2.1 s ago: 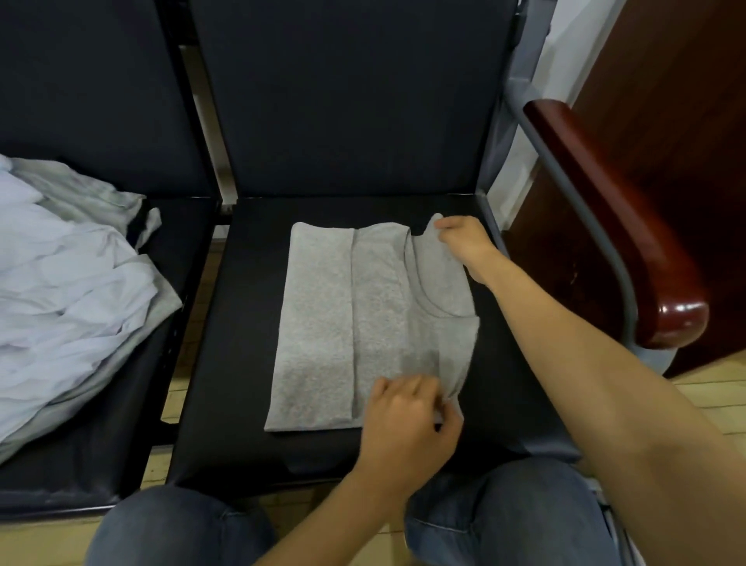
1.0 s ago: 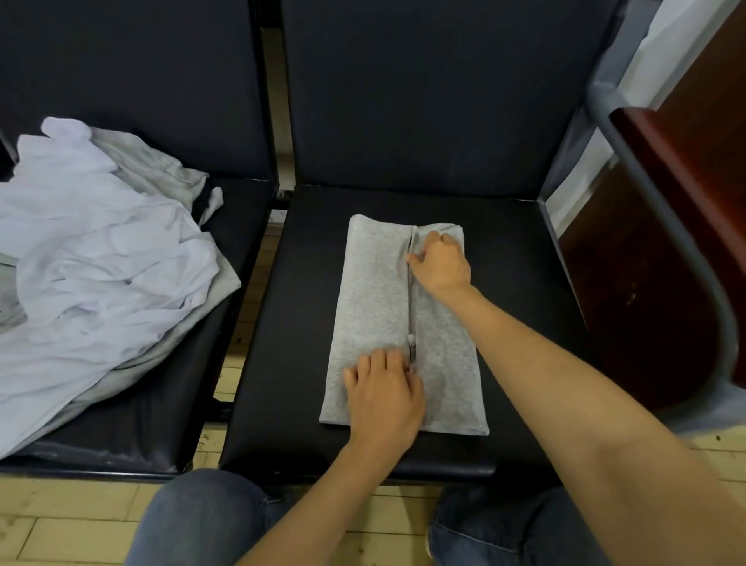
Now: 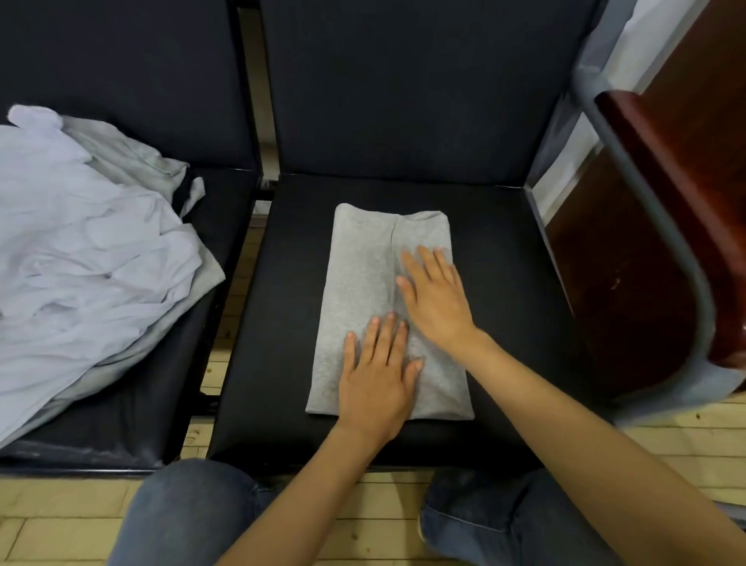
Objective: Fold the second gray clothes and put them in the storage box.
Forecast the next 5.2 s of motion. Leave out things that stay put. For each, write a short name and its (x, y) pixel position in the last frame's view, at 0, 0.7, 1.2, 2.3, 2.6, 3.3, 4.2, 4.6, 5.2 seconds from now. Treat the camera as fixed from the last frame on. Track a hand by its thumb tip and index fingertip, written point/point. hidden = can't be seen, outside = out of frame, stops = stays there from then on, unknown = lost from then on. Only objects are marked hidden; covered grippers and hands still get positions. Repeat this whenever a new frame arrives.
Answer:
gray sleeveless shirt: (390, 310) (394, 319) (396, 318) (408, 385) (411, 388) (414, 430) (449, 415) outside outside
left hand: (414, 352)/(397, 337) (353, 421)/(343, 409) (322, 414)/(327, 410) (361, 314)/(364, 312) (346, 358)/(319, 335) (379, 374)/(367, 326) (391, 379)/(369, 376) outside outside
right hand: (404, 276)/(409, 247) (432, 401)/(431, 396) (469, 432)/(459, 423) (460, 328)/(450, 311) (468, 365)/(501, 326) (443, 373)/(448, 326) (502, 370)/(518, 370) outside outside

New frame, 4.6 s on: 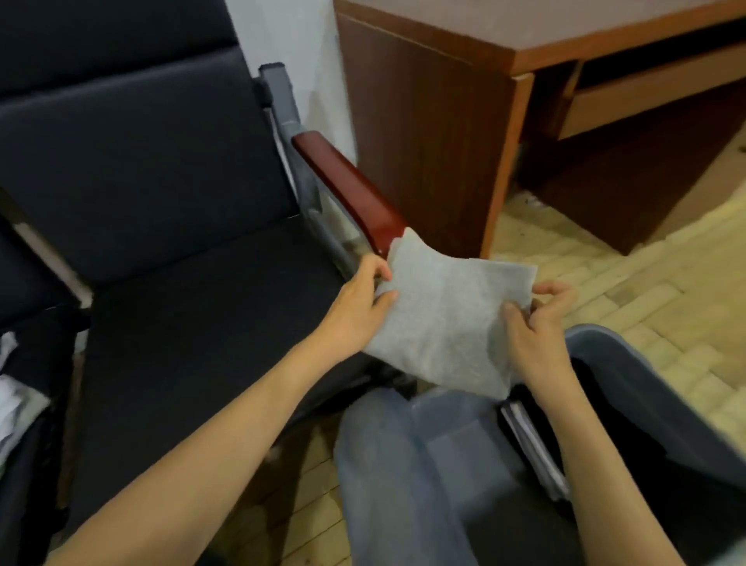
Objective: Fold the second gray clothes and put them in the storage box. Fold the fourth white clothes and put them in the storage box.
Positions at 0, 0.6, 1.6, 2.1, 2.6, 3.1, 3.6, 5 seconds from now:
gray sleeveless shirt: (449, 320) (520, 467) (494, 500) hidden hidden hidden hidden hidden
white tank top: (7, 403) (7, 403) (7, 403) (7, 403) (7, 403) outside (30, 451) (193, 399)
left hand: (394, 288)/(388, 279) (490, 418)/(500, 431) (458, 404)/(462, 385) (47, 412)/(54, 392) outside outside outside (138, 407)/(134, 388)
right hand: (511, 302)/(532, 287) (549, 489)/(579, 483) (491, 404)/(497, 392) (119, 362)/(113, 320) outside (4, 385)/(11, 384) (96, 330)/(93, 328) (158, 375)/(155, 358)

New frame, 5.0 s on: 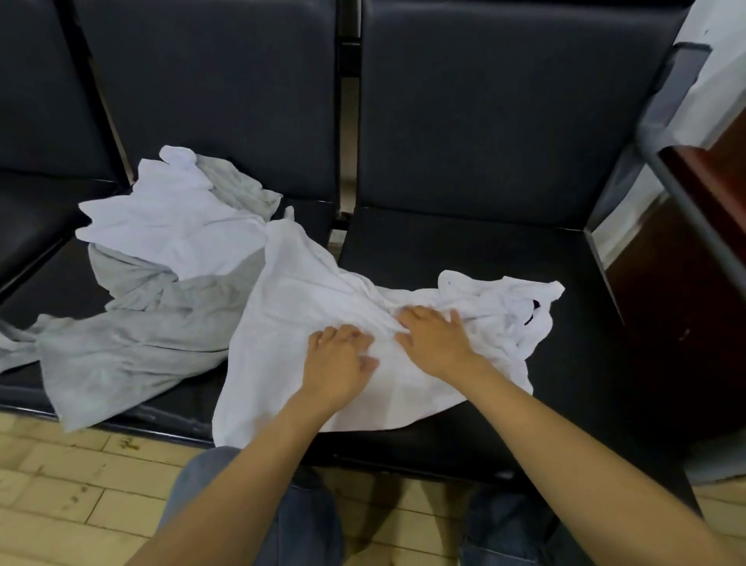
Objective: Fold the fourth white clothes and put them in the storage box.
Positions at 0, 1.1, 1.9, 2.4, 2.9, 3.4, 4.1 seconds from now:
white tank top: (373, 348) (445, 372) (456, 367) (443, 354) (452, 351) (525, 325) (512, 325)
left hand: (373, 350)/(371, 326) (461, 341)/(449, 314) (445, 301)/(445, 279) (415, 410)/(393, 397) (395, 241)/(400, 234) (537, 276)/(549, 265) (464, 307)/(455, 319)
right hand: (398, 329)/(396, 308) (473, 303)/(464, 301) (572, 378)/(574, 372) (539, 366)/(545, 352) (486, 376)/(486, 368) (537, 375)/(536, 382) (539, 330)/(532, 324)

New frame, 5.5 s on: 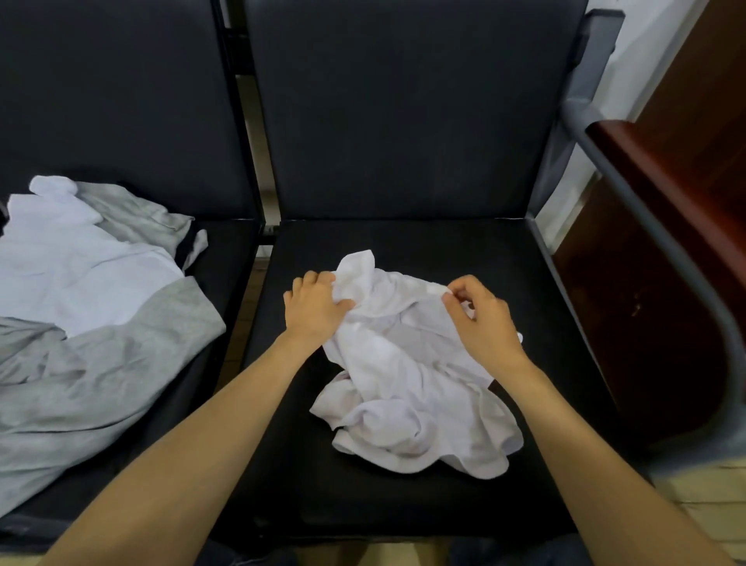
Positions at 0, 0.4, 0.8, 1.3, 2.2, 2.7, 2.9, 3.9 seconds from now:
white tank top: (408, 368) (416, 364) (406, 328) (407, 335) (418, 346) (417, 342) (414, 326) (412, 360)
left hand: (349, 296)/(333, 277) (333, 255)/(325, 262) (327, 188)/(301, 192) (349, 326)/(340, 305) (324, 250)/(309, 241) (347, 303)/(341, 288) (334, 260)/(315, 241) (312, 410)/(296, 427)
right hand: (446, 292)/(445, 294) (485, 279)/(481, 272) (505, 206)/(543, 185) (501, 311)/(499, 293) (431, 315)/(428, 293) (462, 307)/(463, 303) (466, 296)/(473, 268) (499, 454)/(478, 457)

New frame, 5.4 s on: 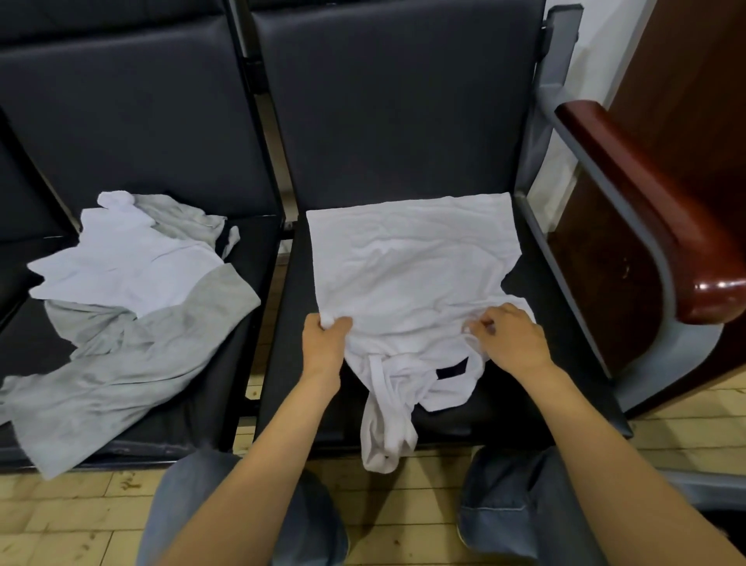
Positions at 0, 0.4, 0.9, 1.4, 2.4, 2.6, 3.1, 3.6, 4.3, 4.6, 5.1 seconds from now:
white tank top: (414, 301) (412, 306) (409, 284) (411, 268) (407, 333) (407, 354) (404, 347) (400, 398) (396, 429) (404, 437) (401, 437)
left hand: (351, 318)/(342, 313) (327, 355)/(321, 328) (353, 289)/(343, 268) (363, 336)/(344, 329) (345, 432)/(339, 400) (356, 473)/(353, 477) (315, 345)/(327, 327) (323, 499)/(336, 493) (285, 494)/(305, 444) (253, 437)/(269, 410) (253, 476)/(282, 458)
right hand: (472, 318)/(484, 330) (504, 345)/(498, 346) (453, 280)/(456, 255) (430, 315)/(469, 304) (466, 438)/(459, 430) (471, 477)/(457, 465) (464, 341)/(455, 306) (456, 509)/(452, 467) (513, 498)/(488, 377) (484, 528)/(460, 487) (545, 472)/(516, 405)

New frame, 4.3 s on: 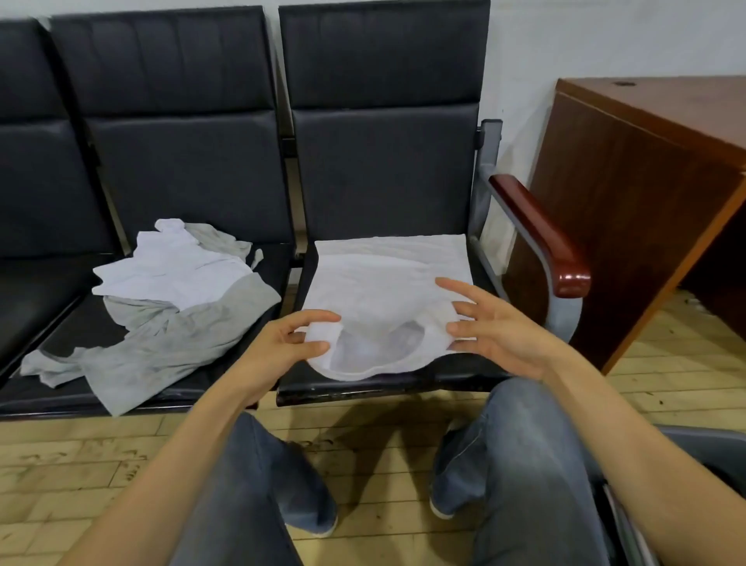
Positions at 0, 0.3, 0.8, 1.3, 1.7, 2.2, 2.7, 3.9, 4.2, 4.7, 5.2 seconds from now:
white tank top: (388, 306) (392, 313) (390, 315) (393, 331) (401, 338) (392, 328) (389, 328) (398, 334) (400, 355) (395, 314) (395, 343)
left hand: (329, 347)/(341, 320) (318, 308)/(326, 295) (313, 335)/(329, 324) (340, 340)/(351, 321) (346, 322)/(353, 290) (330, 344)/(337, 317) (327, 359)/(334, 331) (330, 318)/(343, 309) (328, 315)/(336, 308) (341, 232)/(344, 231) (349, 268)/(344, 264)
right hand: (442, 327)/(432, 282) (432, 359)/(421, 355) (460, 328)/(449, 306) (432, 379)/(424, 373) (405, 394)/(395, 425) (391, 414)/(397, 410) (391, 409)/(395, 404) (477, 289)/(469, 293) (486, 286)/(473, 292) (433, 215)/(429, 217) (420, 265)/(424, 261)

